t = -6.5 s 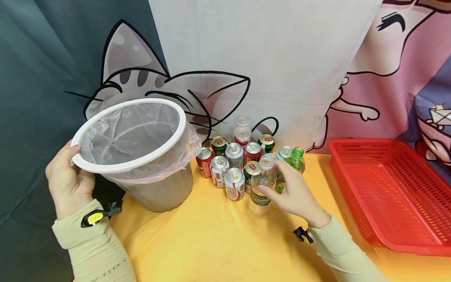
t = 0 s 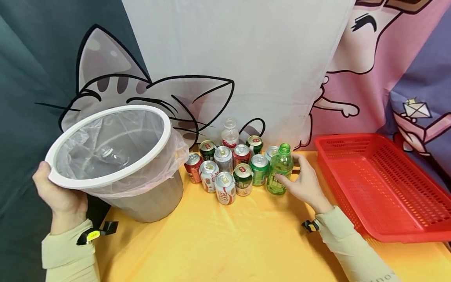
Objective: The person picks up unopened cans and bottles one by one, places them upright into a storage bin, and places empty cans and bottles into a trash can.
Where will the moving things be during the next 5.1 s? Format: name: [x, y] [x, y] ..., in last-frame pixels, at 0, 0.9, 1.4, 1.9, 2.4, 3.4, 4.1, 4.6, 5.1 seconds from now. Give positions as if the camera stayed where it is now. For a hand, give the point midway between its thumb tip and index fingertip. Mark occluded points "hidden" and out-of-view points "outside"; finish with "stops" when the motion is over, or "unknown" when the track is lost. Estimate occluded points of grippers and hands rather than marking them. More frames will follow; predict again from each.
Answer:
green plastic bottle: [280, 170] [265, 134] [244, 108] [205, 91] [159, 101] [115, 100] [121, 120] [131, 162] [131, 162]
right hand: [283, 166] [267, 128] [245, 102] [209, 85] [160, 96] [118, 99] [122, 119] [124, 130] [125, 134]

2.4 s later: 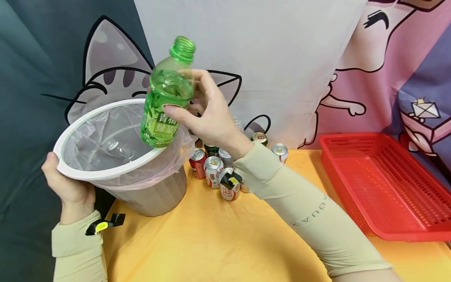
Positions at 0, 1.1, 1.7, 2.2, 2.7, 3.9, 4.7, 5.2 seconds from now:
green plastic bottle: [167, 96] [124, 93] [129, 114] [138, 156] stops
right hand: [171, 90] [128, 93] [131, 113] [132, 124] [133, 128] [189, 123] [233, 119] [234, 123]

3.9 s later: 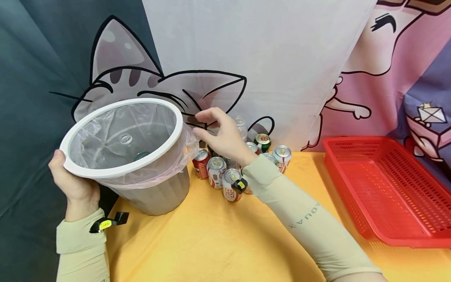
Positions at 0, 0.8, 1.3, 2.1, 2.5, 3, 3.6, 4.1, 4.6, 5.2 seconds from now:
clear bottle with red and white label: [240, 128] [238, 129] [238, 130] [237, 130] [238, 130] [242, 126] [238, 114] [222, 96] [191, 88] [154, 116]
right hand: [193, 124] [237, 120] [238, 124] [238, 127] [239, 125] [244, 119] [246, 104] [234, 88] [205, 82] [163, 109]

